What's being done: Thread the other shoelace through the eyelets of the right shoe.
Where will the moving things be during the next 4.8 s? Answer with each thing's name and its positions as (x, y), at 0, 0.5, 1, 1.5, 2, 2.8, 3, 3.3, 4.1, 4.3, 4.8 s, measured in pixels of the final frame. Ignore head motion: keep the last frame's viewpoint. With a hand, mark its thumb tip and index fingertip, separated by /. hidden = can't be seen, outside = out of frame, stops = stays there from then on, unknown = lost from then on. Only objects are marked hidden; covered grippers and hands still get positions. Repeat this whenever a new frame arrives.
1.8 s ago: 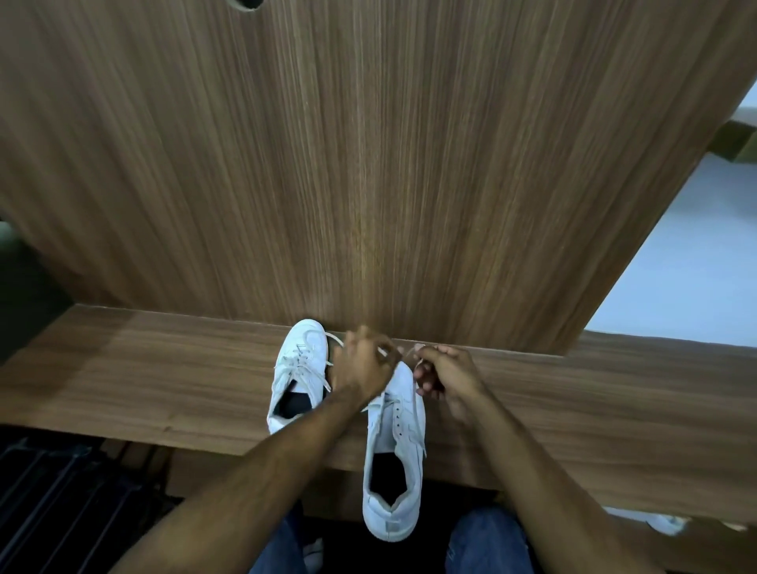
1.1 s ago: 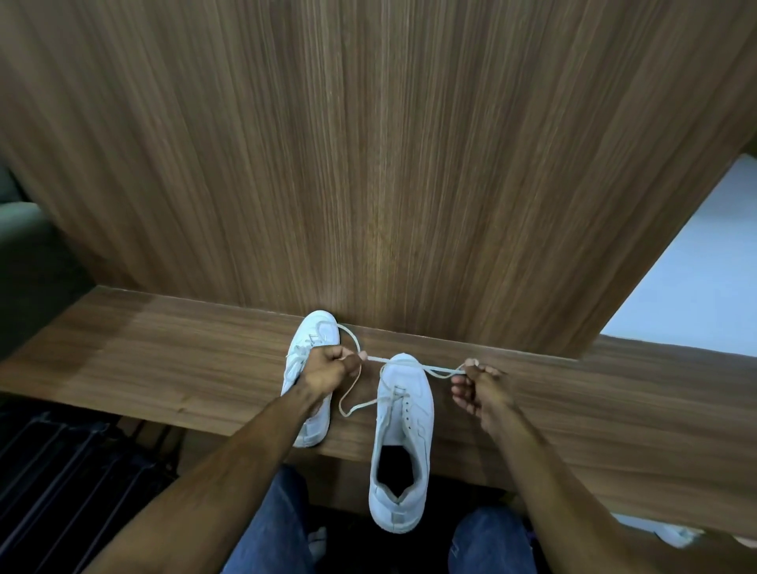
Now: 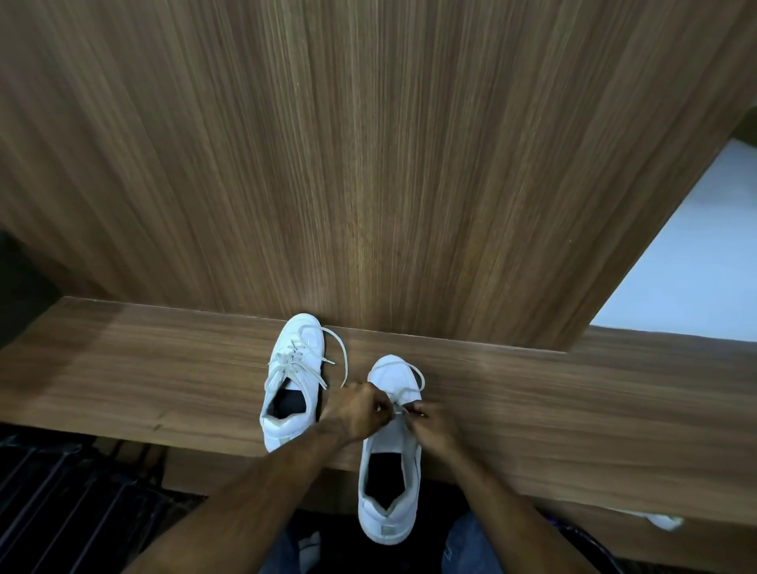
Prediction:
white shoelace: (396, 394) (400, 397) (400, 396) (403, 395) (404, 395) (400, 397) (404, 397) (389, 400) (389, 400) (390, 400) (414, 381)
left hand: (393, 410)/(392, 408) (389, 401)/(386, 402) (390, 400)/(390, 400) (394, 398)/(395, 395) (384, 407)/(369, 391) (377, 403)/(368, 400) (378, 404)/(367, 399) (381, 406)/(370, 401) (367, 406)/(361, 405) (353, 399)/(341, 396) (412, 391)/(419, 388)
right hand: (402, 416)/(397, 426) (417, 427)/(398, 424) (412, 418)/(400, 422) (411, 408)/(399, 409) (510, 346)/(505, 345) (485, 328)/(479, 323) (467, 362)/(473, 344) (408, 409)/(403, 409) (410, 407)/(408, 410) (434, 433)/(433, 418) (427, 355)/(425, 344)

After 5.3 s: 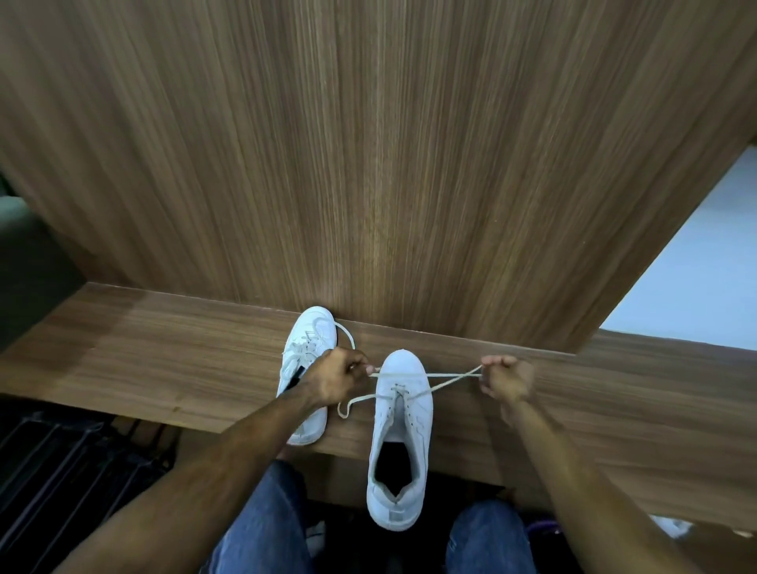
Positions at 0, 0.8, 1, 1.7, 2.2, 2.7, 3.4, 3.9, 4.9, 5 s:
white shoelace: (401, 391) (403, 391) (404, 392) (401, 394) (395, 395) (393, 394) (395, 393) (381, 396) (373, 374) (373, 379)
left hand: (370, 366)/(371, 377) (385, 387)/(383, 393) (395, 393)/(395, 396) (397, 404)/(400, 406) (379, 411)/(386, 419) (379, 409)/(385, 415) (366, 381)/(373, 384) (343, 344)/(335, 335) (342, 285)/(343, 269) (362, 335)/(367, 322)
right hand: (489, 368)/(484, 361) (472, 388)/(469, 390) (437, 403)/(436, 382) (403, 404)/(397, 403) (400, 404)/(393, 405) (400, 412)/(394, 411) (393, 418)/(399, 402) (399, 422)/(405, 409) (392, 434)/(404, 425) (392, 433)/(404, 423)

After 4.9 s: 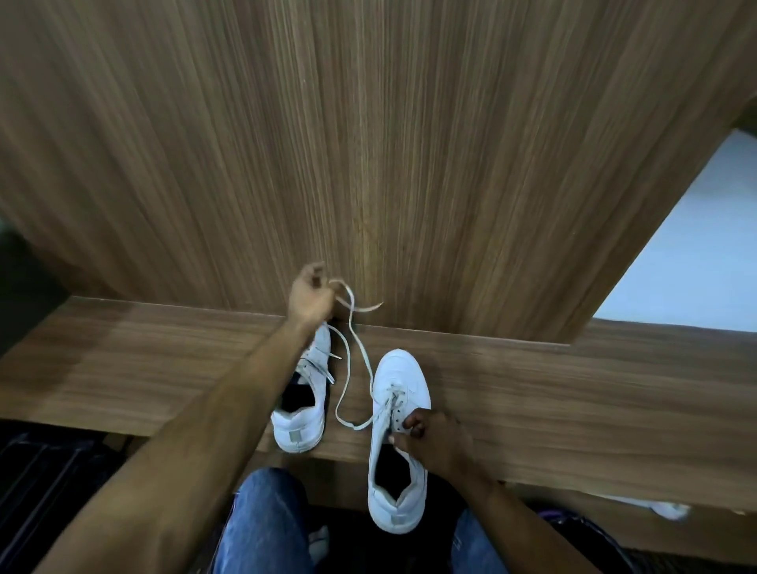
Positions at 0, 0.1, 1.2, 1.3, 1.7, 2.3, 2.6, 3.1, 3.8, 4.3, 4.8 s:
white shoelace: (369, 376) (369, 382) (389, 386) (391, 385) (388, 385) (391, 391) (392, 388) (391, 387) (404, 392) stops
left hand: (333, 287)/(333, 272) (355, 337)/(360, 324) (378, 357)/(382, 359) (393, 330)/(397, 334) (383, 331)/(379, 343) (384, 367)/(382, 376) (358, 346)/(356, 352) (359, 304)/(363, 301) (397, 407)/(401, 407) (403, 405)/(402, 403) (402, 400)/(390, 394)
right hand: (391, 436)/(402, 426) (390, 436)/(402, 425) (399, 418)/(402, 424) (412, 397)/(404, 386) (433, 344)/(428, 348) (410, 378)/(402, 385) (447, 390)/(441, 393) (406, 411)/(416, 389) (423, 424)/(415, 434) (427, 429)/(418, 432) (423, 415)/(407, 413)

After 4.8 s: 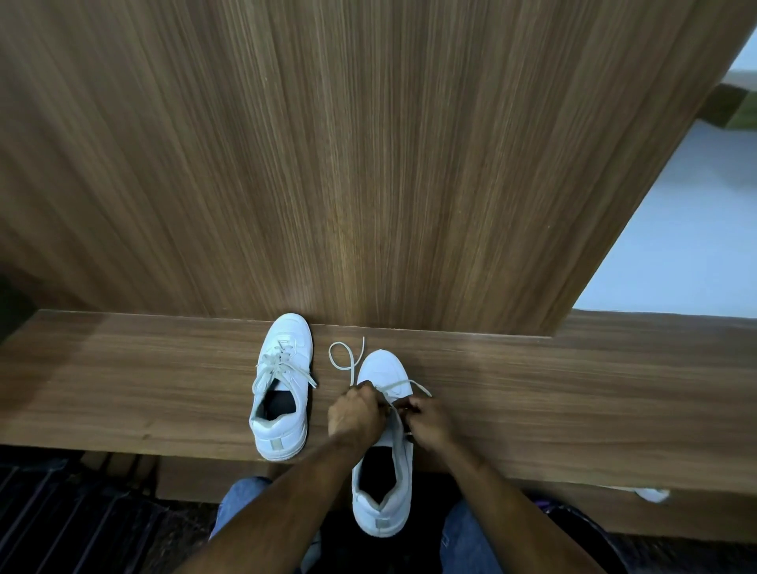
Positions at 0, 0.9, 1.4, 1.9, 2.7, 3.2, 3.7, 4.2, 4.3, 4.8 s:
left hand: (384, 402)/(372, 396) (373, 405)/(366, 405) (376, 405)/(368, 404) (375, 407)/(367, 405) (373, 407)/(370, 414) (355, 406)/(350, 403) (357, 387)/(357, 385) (398, 376)/(404, 393) (378, 377)/(379, 395) (382, 390)/(380, 397)
right hand: (406, 415)/(389, 414) (434, 400)/(427, 390) (400, 410)/(392, 412) (481, 339)/(482, 330) (461, 380)/(455, 374) (406, 408)/(408, 409) (424, 411)/(416, 402) (424, 338)/(420, 326) (446, 343)/(448, 333) (387, 402)/(382, 403)

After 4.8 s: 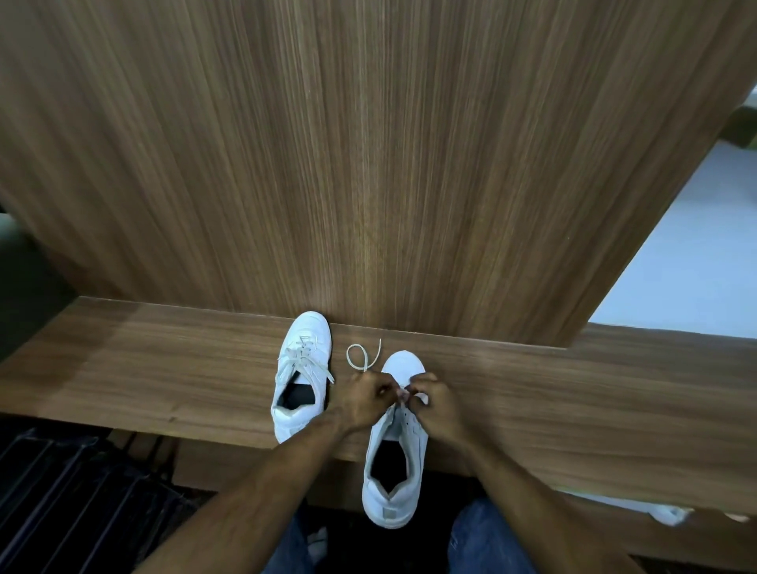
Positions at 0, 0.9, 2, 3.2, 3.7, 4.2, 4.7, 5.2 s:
white shoelace: (400, 394) (398, 397) (390, 403) (373, 400) (378, 398) (376, 398) (379, 397) (386, 399)
left hand: (400, 387)/(398, 394) (393, 419)/(388, 412) (377, 416)/(380, 421) (346, 365)/(355, 364) (373, 360)/(368, 355) (372, 389)/(369, 401) (369, 383)/(372, 390) (383, 402)/(381, 399)
right hand: (404, 400)/(398, 400) (405, 401)/(408, 411) (397, 409)/(398, 406) (393, 429)/(408, 428) (390, 433)/(409, 435) (389, 432)/(414, 444) (392, 431)/(413, 442) (396, 432)/(414, 446)

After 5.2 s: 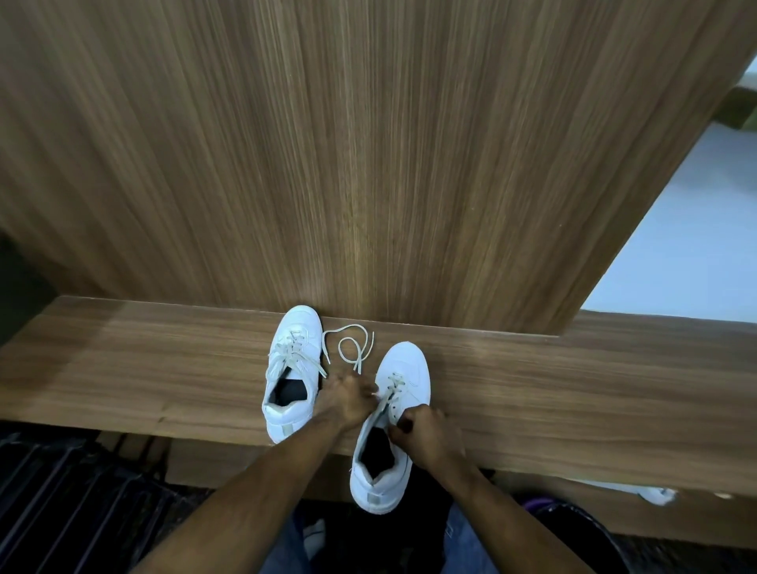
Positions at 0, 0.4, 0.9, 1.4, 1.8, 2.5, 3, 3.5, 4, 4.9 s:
white shoelace: (380, 392) (381, 388) (380, 383) (389, 381) (391, 386) (386, 397) (399, 397) (401, 398) (399, 391) (394, 396)
left hand: (376, 396)/(375, 393) (382, 385)/(369, 401) (403, 317)/(407, 313) (343, 346)/(342, 357) (389, 358)/(379, 371) (385, 349)/(386, 360) (394, 399)/(393, 393) (396, 399)/(391, 399) (396, 401)/(396, 397) (385, 402)/(377, 399)
right hand: (390, 426)/(409, 438) (390, 429)/(412, 441) (395, 341)/(393, 348) (456, 385)/(457, 374) (413, 380)/(408, 390) (388, 419)/(395, 407) (412, 421)/(397, 415) (414, 426)/(402, 423) (407, 409)/(403, 418) (407, 410)/(401, 411)

